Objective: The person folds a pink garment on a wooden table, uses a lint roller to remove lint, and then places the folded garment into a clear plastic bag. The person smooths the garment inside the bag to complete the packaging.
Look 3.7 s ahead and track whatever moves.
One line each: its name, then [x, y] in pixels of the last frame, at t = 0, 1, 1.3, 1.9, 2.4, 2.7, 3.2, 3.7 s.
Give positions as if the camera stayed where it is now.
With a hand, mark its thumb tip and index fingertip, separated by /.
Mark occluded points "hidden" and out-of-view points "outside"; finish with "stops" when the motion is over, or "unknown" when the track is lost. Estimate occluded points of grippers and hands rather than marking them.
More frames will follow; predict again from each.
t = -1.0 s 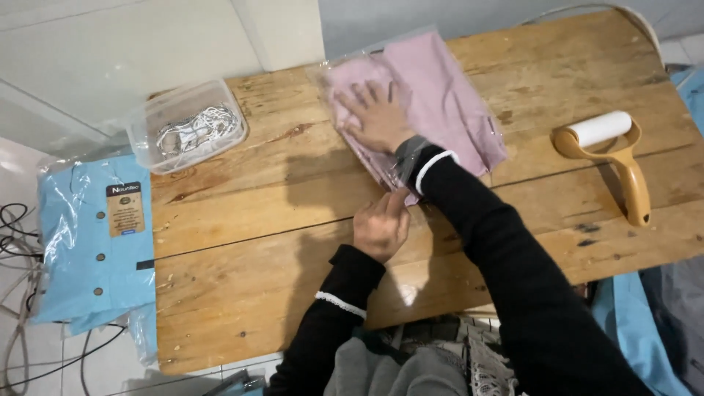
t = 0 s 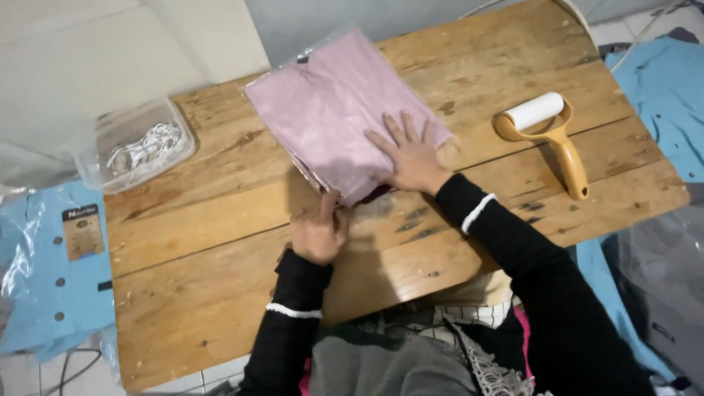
folded pink garment in clear plastic bag: [347, 116] [342, 115] [340, 117] [336, 119] [333, 114] [341, 117] [341, 121] [358, 145]
left hand: [338, 212]/[339, 196] [343, 218]/[340, 219] [343, 218]/[340, 217] [347, 215]/[343, 199] [339, 207]/[333, 198] [320, 211]/[316, 198] [318, 211]/[316, 204] [358, 219]/[346, 228]
right hand: [375, 184]/[365, 141] [341, 194]/[317, 173] [335, 203]/[315, 183] [362, 196]/[356, 163] [397, 169]/[386, 145] [423, 171]/[418, 166] [436, 161]/[436, 154] [443, 190]/[451, 183]

